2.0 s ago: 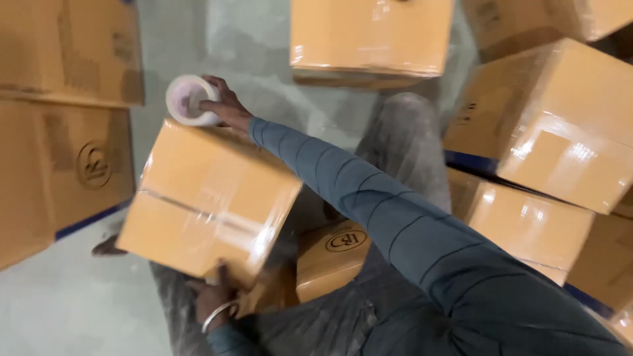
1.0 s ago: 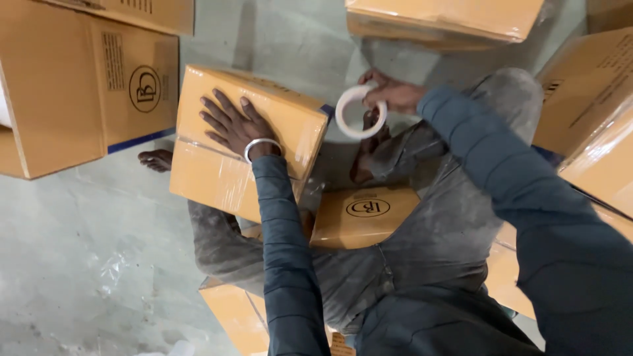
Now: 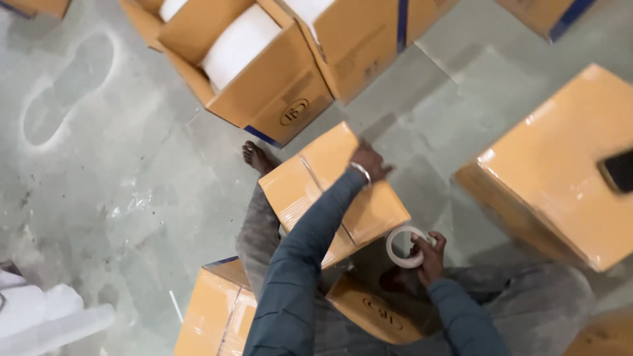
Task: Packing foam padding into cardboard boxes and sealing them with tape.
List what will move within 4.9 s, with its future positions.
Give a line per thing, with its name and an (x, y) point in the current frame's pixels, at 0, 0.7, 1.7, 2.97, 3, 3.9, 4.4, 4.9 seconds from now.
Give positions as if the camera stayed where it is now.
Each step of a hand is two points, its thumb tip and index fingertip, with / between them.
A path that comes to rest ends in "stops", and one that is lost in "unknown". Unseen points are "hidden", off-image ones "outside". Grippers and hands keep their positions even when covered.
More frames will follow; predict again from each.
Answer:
roll of clear tape: (407, 246) (426, 224) (417, 112) (410, 218) (409, 219) (398, 231) (393, 225) (380, 221)
taped cardboard box: (334, 195) (350, 175) (358, 156) (368, 160) (368, 161) (357, 169) (370, 164) (357, 157)
left hand: (394, 168)/(374, 169) (370, 170)/(361, 145) (324, 187)/(296, 149) (399, 160)/(392, 139) (399, 160)/(392, 139) (392, 137)/(391, 135) (416, 198)/(409, 194) (414, 201)/(411, 198)
right hand: (414, 239)/(429, 233) (435, 215)/(443, 212) (416, 118)/(437, 107) (418, 220)/(425, 209) (418, 220)/(425, 209) (405, 229)/(421, 215) (415, 216)/(418, 206) (403, 216)/(395, 208)

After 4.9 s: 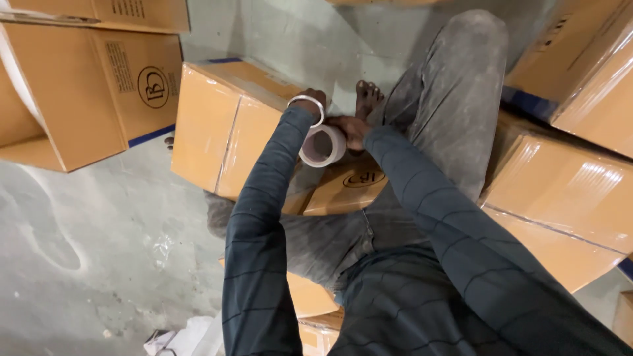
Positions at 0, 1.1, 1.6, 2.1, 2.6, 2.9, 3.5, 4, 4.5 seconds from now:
roll of clear tape: (322, 145) (327, 152) (354, 134) (331, 52) outside outside outside outside (213, 53)
taped cardboard box: (242, 133) (238, 136) (237, 134) (238, 125) (236, 99) (269, 120) (333, 173) (313, 159) (312, 152)
left hand: (320, 105)/(319, 104) (320, 115)/(319, 109) (322, 107)/(320, 104) (324, 172)/(323, 169) (201, 92)/(174, 79) (194, 95)/(188, 66) (328, 179)/(335, 135) (322, 163)/(330, 129) (320, 131)/(320, 105)
right hand: (332, 122)/(322, 122) (322, 128)/(316, 130) (354, 111)/(352, 106) (335, 19)/(332, 16) outside outside outside outside (215, 38)/(216, 37)

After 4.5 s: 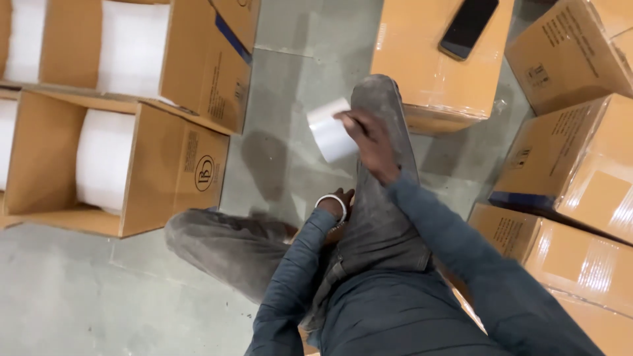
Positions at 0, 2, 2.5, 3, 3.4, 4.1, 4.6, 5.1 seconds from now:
roll of clear tape: (334, 130) (528, 98) (519, 104) (515, 103) (517, 111) (534, 115) (537, 103) (522, 83)
taped cardboard box: (331, 232) (363, 200) stops
cardboard box with foam padding: hidden outside outside outside outside (342, 102) (349, 90) (339, 93)
left hand: (354, 210)/(353, 188) outside outside unknown
right hand: (344, 120)/(337, 120) (501, 104)/(500, 102) (493, 110)/(493, 105) (488, 110)/(488, 106) (489, 113)/(489, 111) (497, 118)/(503, 117) (503, 114)/(532, 79) (363, 119)/(340, 68)

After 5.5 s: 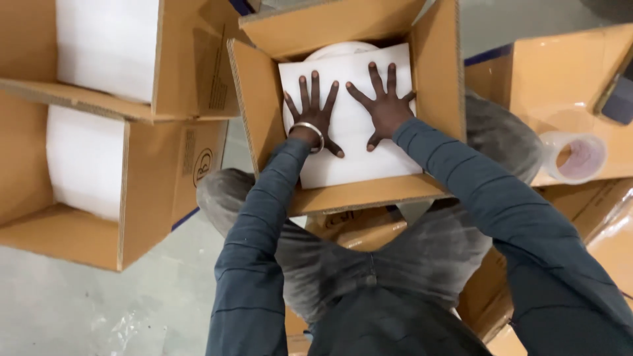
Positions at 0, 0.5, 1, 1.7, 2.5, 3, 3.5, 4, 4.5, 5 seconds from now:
cardboard box with foam padding: (346, 114) (348, 127) (343, 107) (341, 106) (348, 104) (350, 110) (354, 117) (355, 108) stops
left hand: (339, 160)/(333, 82) (342, 164)/(335, 87) (339, 184)/(340, 111) (341, 173)/(336, 97) (331, 104)/(325, 93) (347, 113)/(331, 86) (346, 117)/(331, 93) (336, 114)/(317, 93) (339, 115)/(318, 91) (338, 115)/(326, 90)
right hand: (371, 152)/(346, 87) (368, 164)/(347, 105) (367, 156)/(342, 96) (360, 214)/(354, 180) (345, 120)/(362, 75) (351, 103)/(359, 75) (317, 36)/(334, 37) (333, 82)/(328, 57) (398, 80)/(387, 93) (469, 108)/(455, 99)

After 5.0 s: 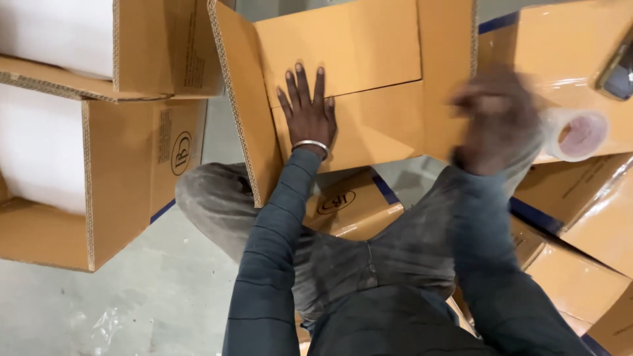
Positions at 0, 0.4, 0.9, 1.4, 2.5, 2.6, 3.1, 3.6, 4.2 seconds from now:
cardboard box with foam padding: (346, 91) (340, 89) (335, 92) (342, 96) (337, 88) (332, 83) (299, 84) (296, 89) (307, 96)
left hand: (331, 99)/(317, 69) (334, 100)/(331, 70) (332, 99)/(329, 69) (333, 100)/(332, 68) (345, 81)/(288, 55) (339, 79)/(282, 47) (315, 66)/(298, 32) (336, 99)/(316, 56) (343, 103)/(325, 56)
right hand: (495, 100)/(475, 86) (380, 73)/(388, 43) (358, 78)/(373, 44) (370, 89)/(369, 9) (354, 78)/(365, 1) (349, 79)/(368, 1) (329, 106)/(376, 52) (338, 124)/(379, 83) (350, 67)/(370, 44)

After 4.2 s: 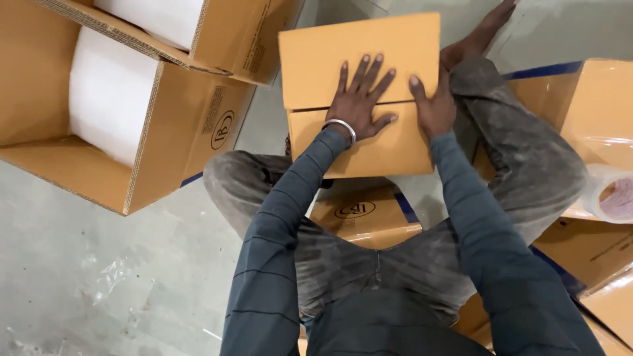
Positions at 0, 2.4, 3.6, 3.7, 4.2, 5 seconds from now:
left hand: (396, 112)/(389, 64) (370, 128)/(354, 89) (354, 109)/(340, 77) (346, 103)/(310, 67) (332, 87)/(292, 60) (320, 80)/(296, 88)

